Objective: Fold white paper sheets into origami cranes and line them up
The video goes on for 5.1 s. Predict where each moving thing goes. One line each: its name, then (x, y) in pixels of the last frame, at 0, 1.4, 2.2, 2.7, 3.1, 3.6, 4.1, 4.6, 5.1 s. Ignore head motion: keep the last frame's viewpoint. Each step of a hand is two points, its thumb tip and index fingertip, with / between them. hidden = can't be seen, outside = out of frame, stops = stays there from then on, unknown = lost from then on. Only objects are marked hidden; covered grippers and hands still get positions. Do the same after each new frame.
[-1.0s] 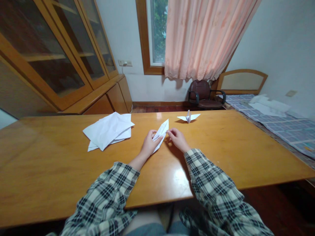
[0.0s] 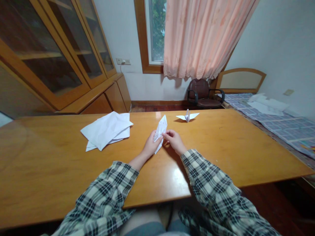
partly folded white origami paper: (159, 134) (163, 131) (165, 129) (165, 129) (165, 129) (165, 129) (162, 129) stops

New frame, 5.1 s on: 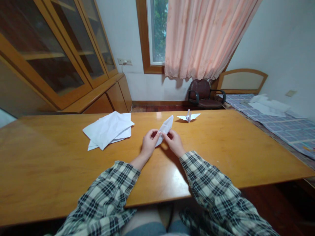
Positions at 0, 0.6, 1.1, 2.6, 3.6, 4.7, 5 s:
partly folded white origami paper: (164, 130) (164, 131) (163, 133) (161, 134) (161, 133) (158, 138) (159, 140)
left hand: (160, 132)/(160, 133) (160, 132)/(161, 133) (162, 133)/(159, 135) (160, 132)/(159, 138) (160, 133)/(159, 139) (160, 131)/(159, 136) (162, 133)/(162, 136)
right hand: (162, 133)/(162, 133) (163, 134)/(162, 132) (163, 134)/(163, 131) (163, 132)/(165, 137) (162, 132)/(165, 139) (159, 136)/(163, 145) (162, 133)/(165, 141)

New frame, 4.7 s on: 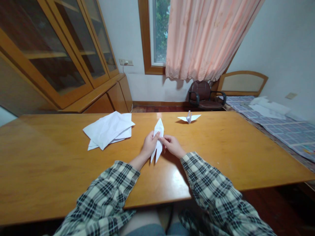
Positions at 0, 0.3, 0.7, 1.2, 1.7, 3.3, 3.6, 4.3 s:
partly folded white origami paper: (158, 139) (159, 140) (161, 141) (165, 138) (162, 135) stops
left hand: (160, 132)/(159, 137) (162, 134)/(163, 137) (163, 135)/(164, 136) (166, 138)/(164, 142) (162, 135)/(162, 139) (164, 137)/(163, 138) (161, 135)/(164, 135) (161, 133)/(162, 136)
right hand: (159, 137)/(163, 146) (162, 134)/(165, 142) (164, 133)/(166, 141) (170, 129)/(170, 137) (163, 133)/(166, 140) unknown

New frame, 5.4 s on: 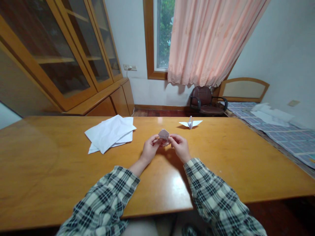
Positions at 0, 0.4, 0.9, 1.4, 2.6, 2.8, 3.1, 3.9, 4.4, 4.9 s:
partly folded white origami paper: (164, 137) (160, 143) (162, 142) (162, 142) (163, 135) (163, 134) (162, 135) (164, 136) (165, 139) (164, 142)
right hand: (168, 138)/(167, 137) (165, 143)/(163, 139) (166, 143)/(163, 139) (167, 143)/(163, 139) (167, 140)/(167, 142) (167, 139)/(168, 142) (166, 141)/(169, 139) (166, 141)/(168, 144) (166, 139)/(167, 144) (165, 141)/(169, 146)

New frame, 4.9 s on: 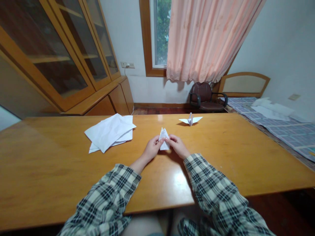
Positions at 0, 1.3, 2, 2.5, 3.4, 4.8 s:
partly folded white origami paper: (164, 140) (170, 142) (162, 132) (164, 134) (165, 133) (166, 136)
left hand: (166, 139)/(166, 139) (171, 148)/(169, 147) (162, 136)/(162, 136) (164, 139)/(160, 135) (165, 141)/(162, 141) (161, 141)/(164, 138)
right hand: (165, 138)/(169, 144) (174, 131)/(175, 137) (164, 139)/(164, 140) (165, 139)/(166, 141) (165, 140)/(168, 142) (166, 141)/(165, 139)

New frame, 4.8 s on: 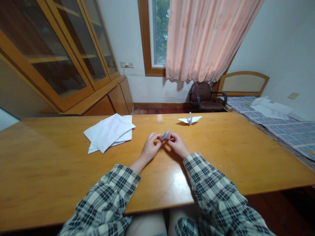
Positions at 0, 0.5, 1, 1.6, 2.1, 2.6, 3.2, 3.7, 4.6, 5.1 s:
partly folded white origami paper: (165, 136) (163, 134) (162, 134) (161, 135) (162, 136) (162, 137) (165, 140) (167, 144) (164, 136) (164, 136)
left hand: (160, 141)/(164, 137) (162, 141)/(163, 140) (162, 140)/(163, 140) (163, 140)/(164, 137) (164, 140)/(164, 138) (166, 142)/(165, 140) (169, 146)/(167, 146) (170, 151)/(168, 151) (167, 142)/(166, 142) (167, 142)/(166, 142)
right hand: (166, 140)/(164, 139) (165, 140)/(164, 138) (164, 140)/(163, 139) (164, 139)/(165, 134) (165, 139)/(166, 137) (164, 139)/(167, 140) (165, 136)/(169, 141) (167, 134)/(169, 141) (168, 135)/(169, 133) (168, 136)/(167, 134)

